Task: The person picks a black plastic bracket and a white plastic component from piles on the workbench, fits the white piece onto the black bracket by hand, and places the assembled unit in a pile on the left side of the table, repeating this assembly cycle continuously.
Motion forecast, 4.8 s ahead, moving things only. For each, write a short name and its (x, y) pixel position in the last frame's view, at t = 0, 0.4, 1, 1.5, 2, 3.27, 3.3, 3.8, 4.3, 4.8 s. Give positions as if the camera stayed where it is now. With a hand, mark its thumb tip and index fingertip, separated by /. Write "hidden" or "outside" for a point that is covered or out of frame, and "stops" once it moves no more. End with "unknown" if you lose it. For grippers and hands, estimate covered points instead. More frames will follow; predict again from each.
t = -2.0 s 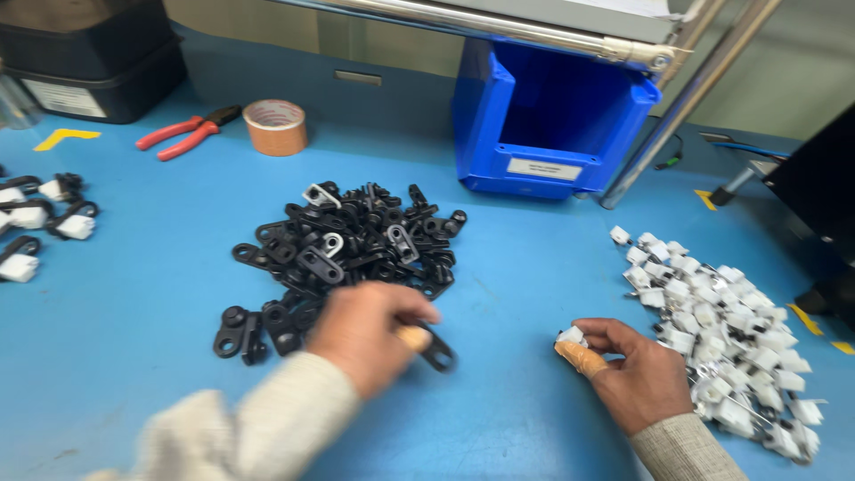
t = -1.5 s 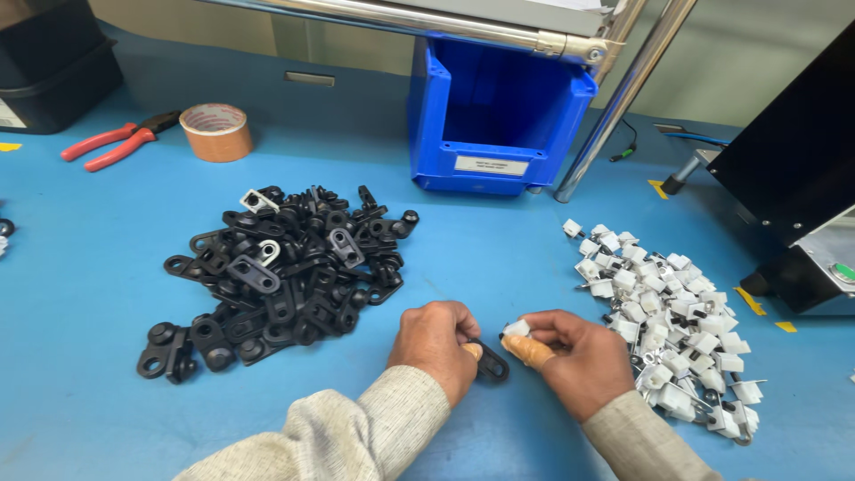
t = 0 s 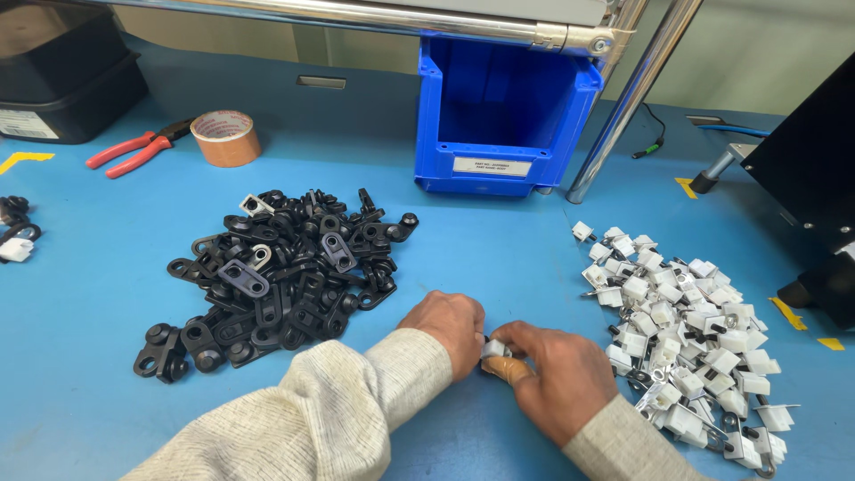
black plastic bracket: hidden (488, 343) (513, 353) (502, 336) (508, 343) (508, 341) (509, 342) (507, 356) (495, 353) (486, 363)
white plastic component: (493, 350) (502, 333) (514, 327) (510, 323) (519, 331) (511, 349) (511, 348) (504, 353) (501, 358) (497, 366)
left hand: (480, 334)/(476, 340) (500, 364)/(475, 366) (491, 336)/(499, 347) (511, 348)/(490, 326) (515, 365)/(508, 329) (527, 369)/(514, 336) (527, 369)/(515, 336) (520, 370)/(505, 346) (512, 377)/(500, 353) (518, 380)/(492, 362)
right hand: (494, 363)/(495, 335) (513, 350)/(498, 318) (522, 339)/(515, 317) (510, 330)/(511, 306) (526, 337)/(519, 323) (541, 377)/(529, 351) (541, 377)/(531, 354) (538, 362)/(526, 365) (528, 370)/(520, 374) (524, 371)/(518, 370)

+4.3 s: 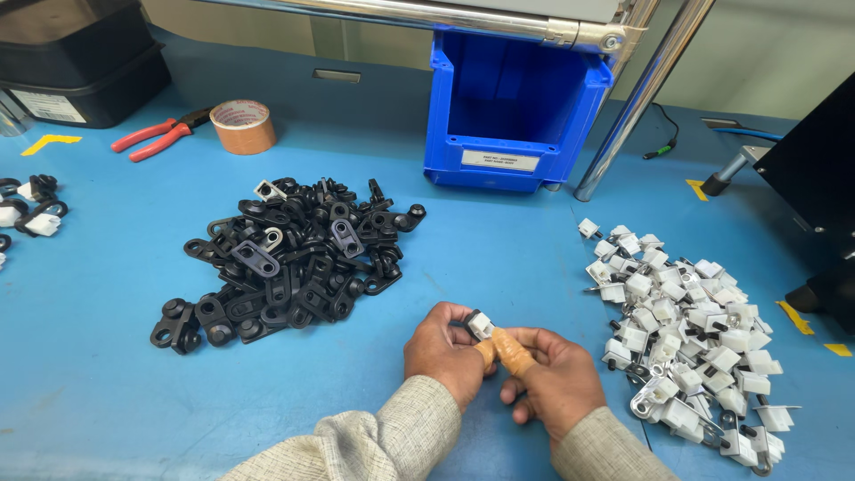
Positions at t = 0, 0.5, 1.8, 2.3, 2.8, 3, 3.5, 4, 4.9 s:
black plastic bracket: (476, 321) (465, 331) (485, 297) (472, 295) (478, 294) (486, 307) (499, 304) (500, 305) (468, 325)
white plastic component: (481, 326) (476, 337) (487, 299) (472, 293) (476, 293) (486, 305) (499, 300) (500, 301) (474, 324)
left hand: (491, 344)/(480, 321) (495, 346)/(471, 330) (487, 314)/(484, 318) (477, 309)/(475, 316) (481, 309)/(478, 315) (492, 319)/(486, 315) (504, 318)/(495, 317) (503, 315)/(494, 318) (477, 340)/(474, 321)
right hand: (507, 339)/(501, 345) (503, 340)/(498, 339) (501, 304)/(497, 308) (490, 305)/(489, 310) (514, 292)/(500, 303) (500, 295)/(495, 307) (517, 294)/(506, 297) (519, 284)/(502, 290) (504, 329)/(492, 314)

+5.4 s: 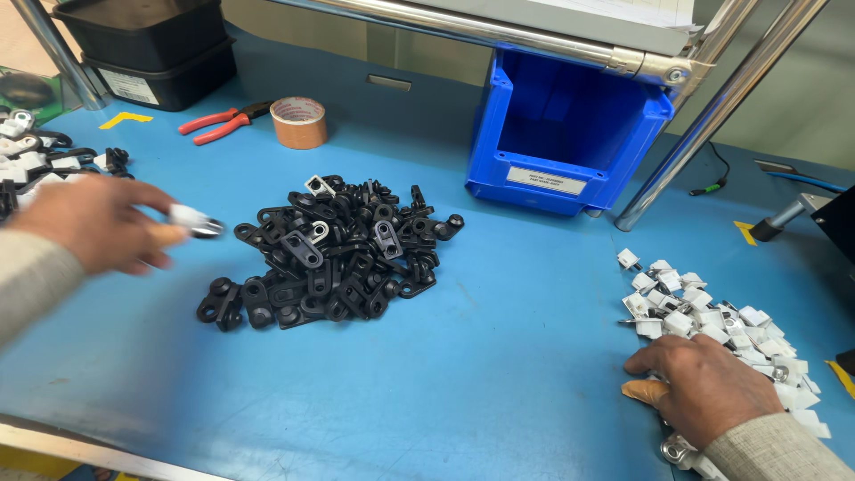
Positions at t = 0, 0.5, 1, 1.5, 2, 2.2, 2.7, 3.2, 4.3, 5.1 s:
black plastic bracket: (203, 228) (87, 244) stops
white plastic component: (188, 218) (106, 246) stops
black plastic bracket: (256, 303) (256, 303) (256, 303) (247, 306) (419, 368) (420, 371) (414, 379) (515, 376) (526, 374) (523, 364)
white plastic component: hidden (645, 385) (536, 360) (541, 381) (545, 363) (548, 361) (545, 367) (556, 382) (559, 374) (546, 373)
left hand: (168, 243)/(151, 219) (213, 259)/(196, 218) (211, 291)/(202, 262) (238, 312)/(233, 282) (408, 416)/(411, 388) (418, 399)/(406, 375) (411, 387)/(398, 369) (530, 377)/(513, 375) (526, 383)/(519, 378) (518, 361)/(525, 376)
right hand: (626, 396)/(632, 374) (634, 406)/(632, 361) (517, 388)/(521, 348) (521, 398)/(536, 358) (540, 376)/(556, 350) (548, 381)/(557, 352) (538, 377)/(556, 351) (552, 400)/(562, 378) (561, 397)/(570, 365) (557, 389)/(555, 359)

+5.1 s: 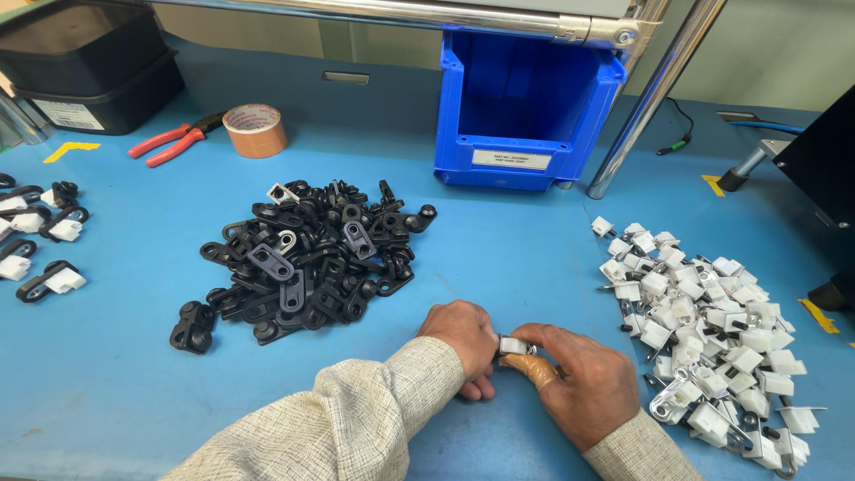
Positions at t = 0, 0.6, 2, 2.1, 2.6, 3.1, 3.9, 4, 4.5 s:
black plastic bracket: (505, 344) (504, 335) (532, 343) (536, 343) (518, 331) (522, 348) (514, 342) (510, 346) (490, 350)
white plastic component: (513, 346) (518, 331) (540, 328) (544, 329) (523, 328) (519, 344) (517, 343) (506, 347) (502, 351)
left hand: (485, 338)/(494, 351) (517, 350)/(492, 359) (546, 352)/(533, 336) (546, 357)/(538, 335) (533, 349)/(507, 307) (535, 372)/(516, 339) (530, 363)/(518, 332) (522, 363)/(507, 333) (524, 369)/(503, 346)
right hand: (526, 360)/(520, 331) (519, 349)/(513, 308) (546, 335)/(536, 317) (555, 331)/(543, 318) (548, 316)/(537, 335) (542, 343)/(529, 342) (550, 360)/(537, 349) (551, 365)/(529, 353) (536, 357)/(521, 360)

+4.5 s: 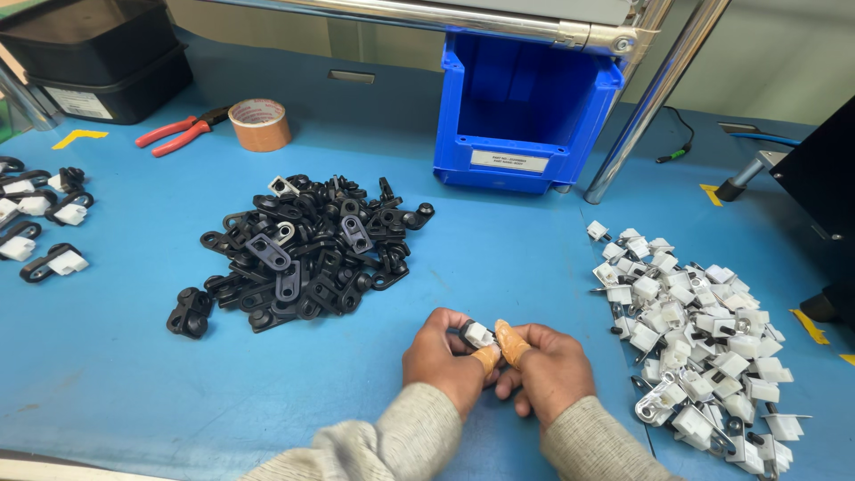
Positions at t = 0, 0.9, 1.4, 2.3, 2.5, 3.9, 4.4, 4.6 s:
black plastic bracket: (465, 333) (489, 306) (476, 313) (478, 346) (486, 334) (474, 321) (482, 337) (462, 342)
white plastic component: (477, 334) (489, 310) (477, 315) (482, 347) (489, 334) (475, 321) (488, 336) (468, 338)
left hand: (495, 351)/(477, 330) (489, 316)/(489, 325) (476, 321)/(483, 331) (493, 351)/(479, 357) (494, 346)/(479, 349) (483, 325)/(469, 339) (491, 348)/(480, 350) (472, 365)/(458, 329)
right hand: (509, 341)/(495, 345) (503, 316)/(497, 318) (491, 327)/(487, 327) (497, 328)/(494, 336) (511, 317)/(500, 319) (508, 361)/(490, 322) (497, 352)/(486, 316) (494, 350)/(490, 326)

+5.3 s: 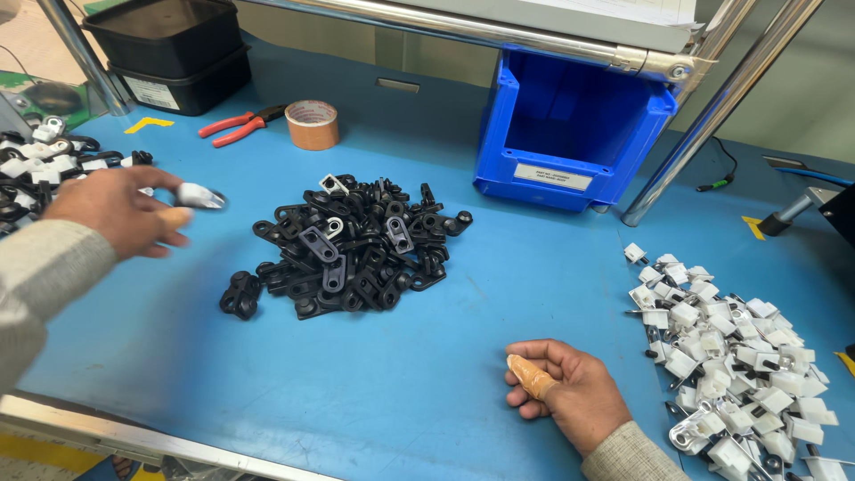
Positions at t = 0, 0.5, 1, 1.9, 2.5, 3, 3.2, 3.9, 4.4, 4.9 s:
black plastic bracket: (204, 200) (153, 167) stops
white plastic component: (192, 195) (162, 163) stops
glossy black plastic bracket: (318, 244) (314, 246) (409, 295) (464, 363) (472, 369) (476, 368) (488, 369) (510, 350) (506, 343) hidden
white plastic component: hidden hidden (642, 314) (562, 364) (529, 350) (563, 331) (559, 327) (530, 339) stops
left hand: (190, 226)/(171, 195) (315, 244)/(290, 235) (404, 291)/(393, 272) (460, 357)/(452, 342) (466, 360)/(450, 352) (465, 355)/(453, 351) (476, 354)/(465, 353) (505, 351)/(497, 343) (501, 343)/(504, 352) (505, 340)/(500, 347)
right hand: (518, 368)/(508, 356) (506, 367)/(497, 358) (638, 326)/(643, 307) (623, 325)/(620, 310) (530, 368)/(524, 332) (552, 342)/(566, 300) (560, 344)/(567, 317) (534, 361)/(538, 328) (538, 360)/(534, 328) (530, 348)/(527, 324)

